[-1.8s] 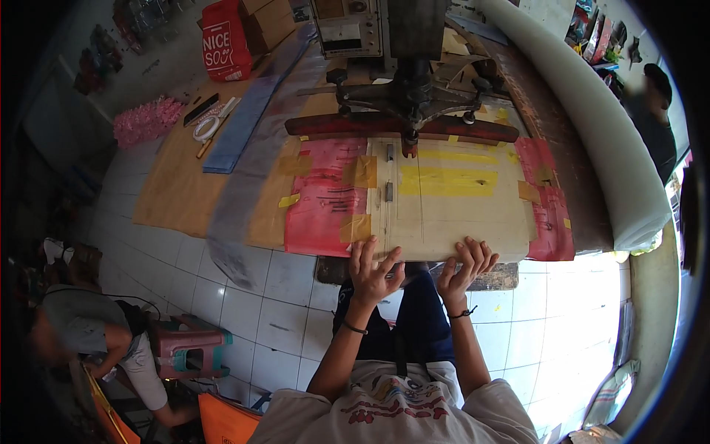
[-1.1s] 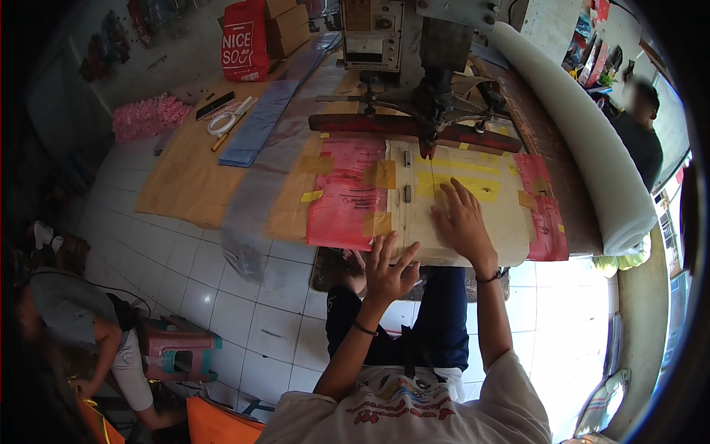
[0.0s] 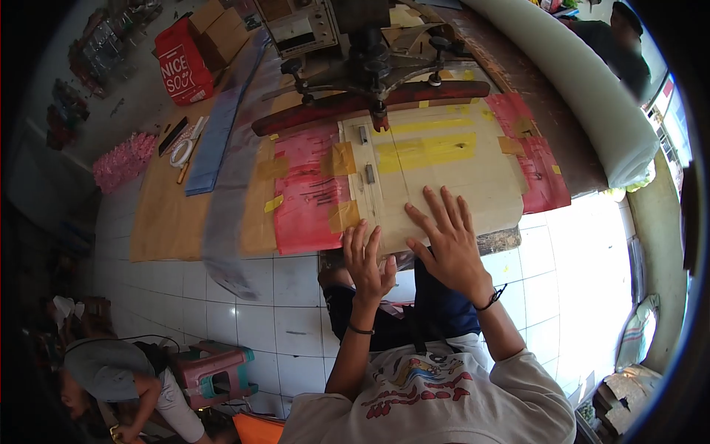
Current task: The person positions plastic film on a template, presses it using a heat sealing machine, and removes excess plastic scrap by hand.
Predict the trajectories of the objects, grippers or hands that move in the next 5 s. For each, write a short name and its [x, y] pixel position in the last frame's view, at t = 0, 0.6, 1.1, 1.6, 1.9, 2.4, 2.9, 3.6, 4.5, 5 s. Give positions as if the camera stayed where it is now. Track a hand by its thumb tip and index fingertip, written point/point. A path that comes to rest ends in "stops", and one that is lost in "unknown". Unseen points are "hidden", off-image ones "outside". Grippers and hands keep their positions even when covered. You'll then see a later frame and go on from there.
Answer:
clear plastic film strip: [407, 198] [408, 197] [425, 222] [439, 237] [433, 241] [433, 232] [407, 219] [568, 151] [565, 150] [557, 153]
left hand: [393, 255]/[377, 226] [403, 248]/[393, 227] [427, 198]/[414, 171] [426, 192]/[427, 183] [412, 195]/[410, 186] [423, 190]/[413, 172] [410, 139]/[435, 139] unknown
right hand: [412, 240]/[410, 206] [408, 173]/[414, 149] [434, 170]/[433, 156] [487, 149]/[477, 119] [493, 150]/[473, 121] [480, 167]/[480, 117] [421, 259]/[411, 226] [581, 283]/[573, 292] [605, 175]/[598, 185] [598, 194]/[596, 193]

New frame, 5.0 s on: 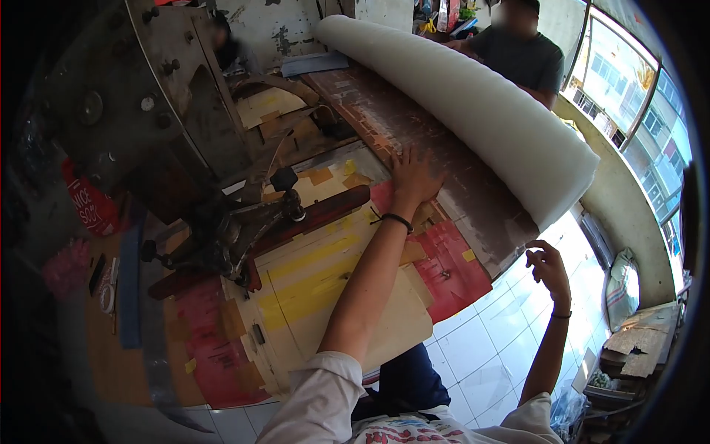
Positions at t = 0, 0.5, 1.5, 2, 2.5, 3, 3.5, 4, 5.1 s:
clear plastic film strip: [472, 216] [464, 119] [453, 87] [513, 40] [492, 121] [466, 189] [458, 197] [427, 166] [471, 199]
left hand: [445, 173]/[426, 148] [436, 156]/[415, 137] [435, 167]/[428, 156] [438, 173]/[429, 157] unknown
right hand: [527, 251]/[526, 247] [522, 99]/[509, 96] [558, 72]/[543, 58] outside unknown

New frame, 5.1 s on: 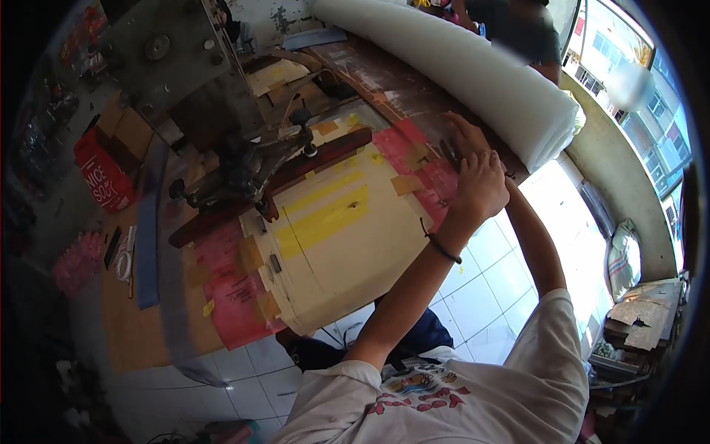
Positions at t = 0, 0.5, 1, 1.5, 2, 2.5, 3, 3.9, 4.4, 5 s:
clear plastic film strip: hidden hidden [171, 279] [171, 279] [175, 296] [177, 313] [178, 320] [173, 326] [168, 316] [181, 326]
left hand: [499, 182]/[489, 156] [419, 332]/[430, 294] [201, 301]/[174, 297] [188, 300]/[175, 294] [188, 369]/[184, 367] [197, 373]/[192, 370] [194, 392]/[189, 372] [193, 366]/[163, 367] [198, 346]/[162, 338] [190, 371]/[175, 365]
right hand: [447, 130]/[443, 116] [458, 172]/[459, 153] [279, 320]/[265, 305] [249, 358]/[239, 353] [250, 356]/[241, 353] [211, 381]/[194, 363] [219, 392]/[195, 367] [162, 303]/[171, 315] [168, 341]/[175, 342] [172, 299]/[170, 302]

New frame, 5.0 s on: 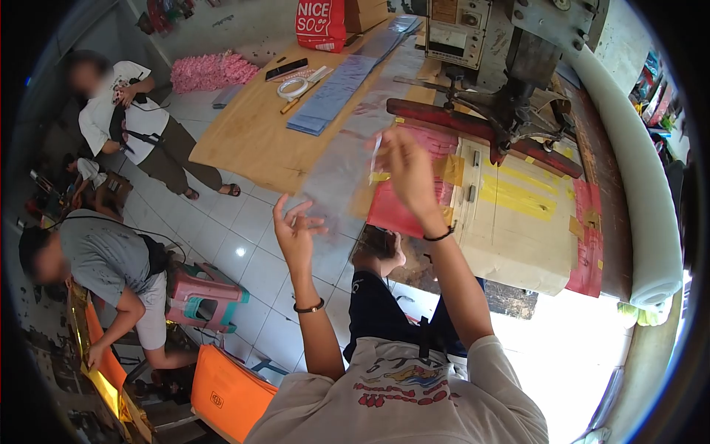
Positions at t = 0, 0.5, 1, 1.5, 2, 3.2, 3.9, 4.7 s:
clear plastic film strip: [346, 166] [363, 136] [349, 139] [361, 121] [351, 133] [446, 116] [519, 307] [487, 249]
left hand: [301, 210]/[288, 193] [363, 163]/[364, 142] [387, 117]/[375, 102] [374, 87]/[363, 77] [396, 99]/[367, 78] [346, 26]/[348, 32] [423, 308]/[415, 309] [468, 312]/[466, 305]
right hand: [386, 139]/[374, 139] [345, 176]/[340, 163] [346, 237]/[327, 223] [349, 225]/[357, 164] [352, 195]/[346, 187] [651, 334]/[657, 323] [666, 219]/[674, 202] [498, 196]/[502, 184]

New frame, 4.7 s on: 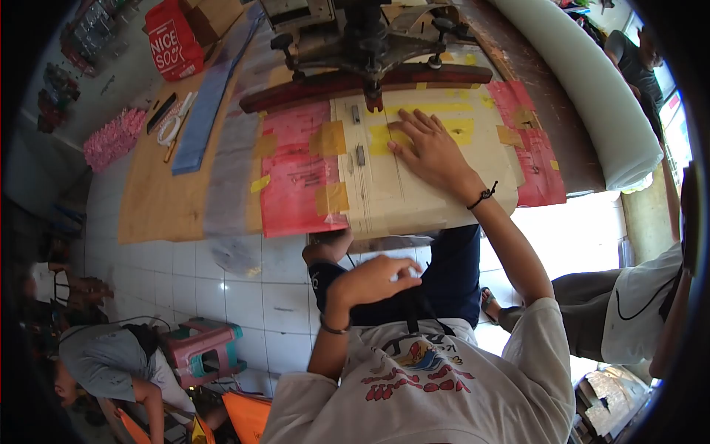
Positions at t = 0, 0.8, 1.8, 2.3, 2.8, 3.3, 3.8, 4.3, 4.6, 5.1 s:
clear plastic film strip: [405, 205] [389, 202] [388, 196] [390, 189] [390, 189] [390, 188] [396, 187] [395, 179] stops
left hand: [413, 279]/[410, 271] [394, 180]/[378, 149] [395, 182]/[376, 149] [393, 183]/[375, 148] [384, 176]/[371, 145] [369, 184]/[366, 156] [369, 185]/[370, 163] [368, 185]/[370, 163] [368, 185]/[369, 163] [367, 186]/[367, 169]
right hand: [393, 144]/[396, 127] [374, 120]/[379, 102] [366, 113]/[369, 98] [407, 169]/[402, 150] [405, 168]/[403, 150] [403, 173]/[402, 153] [433, 159]/[433, 147] [431, 200]/[427, 187] stops

